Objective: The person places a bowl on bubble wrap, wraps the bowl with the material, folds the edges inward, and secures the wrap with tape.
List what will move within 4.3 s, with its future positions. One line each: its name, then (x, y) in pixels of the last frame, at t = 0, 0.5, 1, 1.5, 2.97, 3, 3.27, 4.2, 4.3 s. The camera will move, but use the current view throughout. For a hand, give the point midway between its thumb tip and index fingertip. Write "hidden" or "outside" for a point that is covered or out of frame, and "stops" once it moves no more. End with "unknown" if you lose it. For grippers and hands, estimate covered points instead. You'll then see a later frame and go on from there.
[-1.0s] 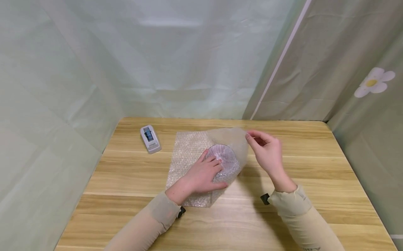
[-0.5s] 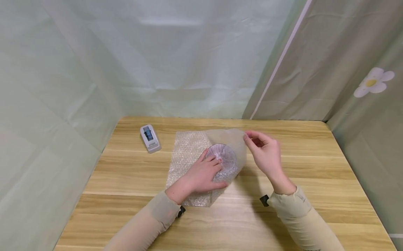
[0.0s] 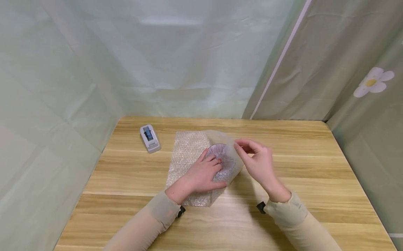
left hand: (218, 177) (220, 174) (218, 177) (217, 175) (209, 169) (209, 170) (209, 171) (197, 150) (188, 143)
right hand: (228, 145) (215, 162) (215, 162) (215, 160) (209, 168) (209, 168) (210, 174) stops

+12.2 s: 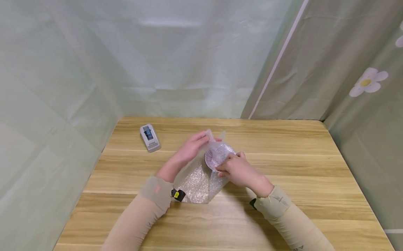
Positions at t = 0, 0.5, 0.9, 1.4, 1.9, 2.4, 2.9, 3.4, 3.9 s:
left hand: (207, 137) (211, 155) (213, 162) (216, 162) (216, 163) (216, 166) (218, 169) (217, 169) (210, 167)
right hand: (210, 173) (210, 173) (210, 173) (211, 173) (213, 174) (215, 171) (221, 162) (220, 169) (219, 171)

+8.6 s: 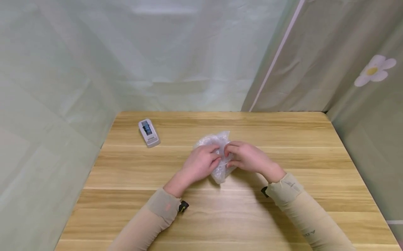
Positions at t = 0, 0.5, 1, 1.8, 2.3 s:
left hand: (214, 158) (215, 162) (213, 163) (202, 147) (151, 142)

